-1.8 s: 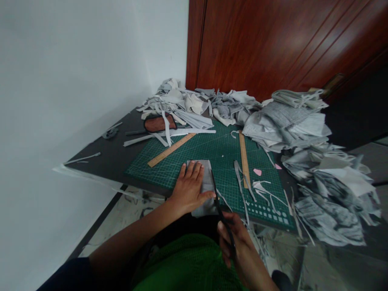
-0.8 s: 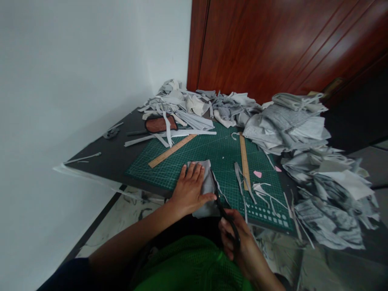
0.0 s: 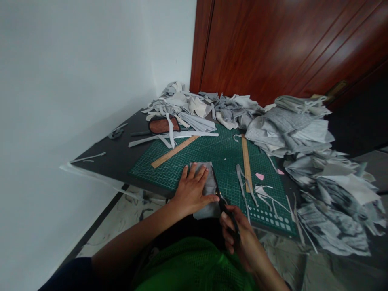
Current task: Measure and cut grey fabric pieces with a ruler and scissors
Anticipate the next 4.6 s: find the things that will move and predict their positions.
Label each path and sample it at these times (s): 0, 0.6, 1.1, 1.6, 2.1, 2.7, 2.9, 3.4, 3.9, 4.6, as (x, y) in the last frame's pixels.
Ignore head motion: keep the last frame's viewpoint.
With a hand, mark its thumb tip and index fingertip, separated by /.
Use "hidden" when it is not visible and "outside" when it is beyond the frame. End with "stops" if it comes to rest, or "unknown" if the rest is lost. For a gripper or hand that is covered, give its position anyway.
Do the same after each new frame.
grey rectangular fabric piece: (208, 188) (206, 197) stops
left hand: (219, 197)/(209, 171) (217, 189)/(210, 168) (217, 191)/(211, 168) (218, 191)/(210, 168) stops
right hand: (222, 212)/(224, 211) (221, 214)/(222, 213) (220, 214)/(221, 211) (219, 214)/(221, 212) (219, 216)/(221, 212) (221, 208)/(223, 208) (220, 206)/(223, 205) (218, 205)/(221, 204) (217, 206)/(220, 204) (217, 202)/(220, 201)

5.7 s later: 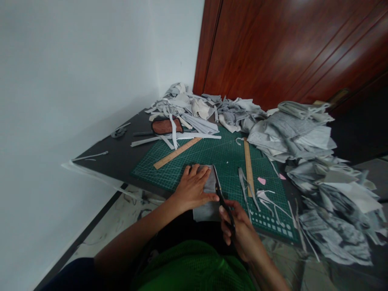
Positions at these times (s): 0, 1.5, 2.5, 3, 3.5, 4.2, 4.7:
grey rectangular fabric piece: (207, 203) (208, 190) (210, 167) (211, 155) (212, 157) (211, 167) (220, 158)
black-handled scissors: (222, 203) (280, 189) (281, 176) stops
left hand: (221, 200)/(212, 171) (220, 162)/(215, 152) unknown
right hand: (220, 206)/(222, 204) (280, 205)/(273, 194) (222, 154)/(225, 142) (228, 155)/(224, 154) (244, 156)/(237, 156) (220, 161)/(218, 155) (234, 147)/(229, 149)

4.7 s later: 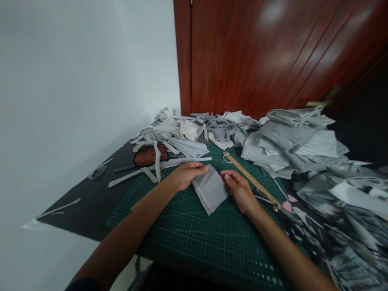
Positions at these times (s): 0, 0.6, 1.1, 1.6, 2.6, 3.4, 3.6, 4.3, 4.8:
grey rectangular fabric piece: (210, 189) (220, 184) (220, 181) (220, 179) (214, 190) (224, 177) (221, 174) (212, 169) (210, 167)
left hand: (212, 169)/(207, 173) (211, 163)/(211, 167) (220, 180)/(217, 171) (217, 172)/(216, 168) (220, 177)/(222, 177) (218, 173)/(213, 163) (215, 167)/(215, 167) (206, 160)/(205, 162) (204, 159)/(202, 158)
right hand: (223, 174)/(220, 175) (227, 172)/(230, 177) (231, 170)/(230, 167) (239, 168)/(237, 170) (221, 179)/(220, 171) (238, 167)/(236, 170) (234, 167)/(234, 166) (224, 174)/(230, 168) (221, 178)/(233, 165)

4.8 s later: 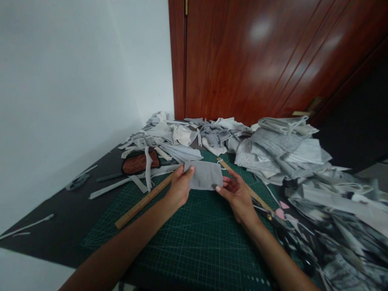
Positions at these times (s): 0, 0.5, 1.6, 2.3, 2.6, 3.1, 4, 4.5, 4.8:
grey rectangular fabric piece: (205, 175) (207, 177) (211, 200) (217, 191) stops
left hand: (199, 167)/(197, 166) (201, 169)/(199, 170) (214, 184)/(209, 178) (209, 173)/(209, 179) (211, 175)/(210, 180) (208, 174)/(207, 180) (214, 182)/(210, 179) (213, 179)/(209, 173) (213, 179)/(209, 174)
right hand: (217, 187)/(228, 172) (224, 183)/(230, 186) (216, 188)/(216, 187) (227, 180)/(230, 183) (228, 180)/(233, 179) (226, 182)/(228, 185) (227, 182)/(228, 185) (225, 183)/(227, 189) (225, 182)/(230, 182)

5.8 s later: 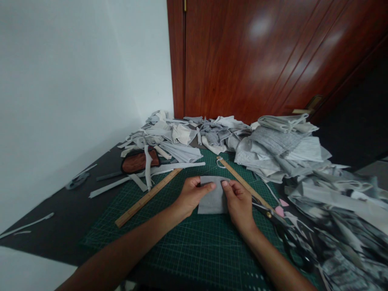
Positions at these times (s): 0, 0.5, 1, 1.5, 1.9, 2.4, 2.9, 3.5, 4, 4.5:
grey rectangular fabric piece: (213, 196) (205, 184) (204, 181) (207, 179) (206, 180) (204, 178) (209, 200) (209, 197) (205, 216) (203, 242)
left hand: (218, 185)/(215, 184) (202, 171)/(199, 173) (197, 167)/(194, 172) (198, 168)/(195, 174) (199, 167)/(195, 170) (200, 166)/(196, 168) (216, 186)/(210, 186) (212, 179)/(209, 187) (210, 186)/(209, 195) (215, 211)/(216, 215)
right hand: (223, 181)/(220, 187) (206, 193)/(210, 187) (205, 194)/(208, 192) (203, 194)/(204, 201) (212, 188)/(206, 201) (211, 190)/(209, 187) (220, 183)/(220, 186) (220, 183)/(220, 184) (230, 188)/(217, 183) (216, 210)/(208, 206)

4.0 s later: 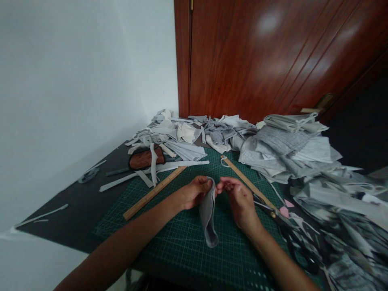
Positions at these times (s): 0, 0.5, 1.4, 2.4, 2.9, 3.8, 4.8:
grey rectangular fabric piece: (209, 212) (206, 236) (217, 201) (216, 195) (216, 196) (212, 198) (221, 185)
left hand: (213, 183)/(212, 192) (218, 207)/(219, 212) (207, 171)/(224, 185) (217, 178)/(215, 182) (217, 178)/(214, 184) (212, 174)/(205, 185) (216, 178)/(213, 181)
right hand: (233, 185)/(220, 180) (219, 206)/(211, 202) (225, 182)/(224, 186) (224, 179)/(225, 182) (230, 178)/(228, 184) (215, 186)/(216, 190) (227, 180)/(224, 180)

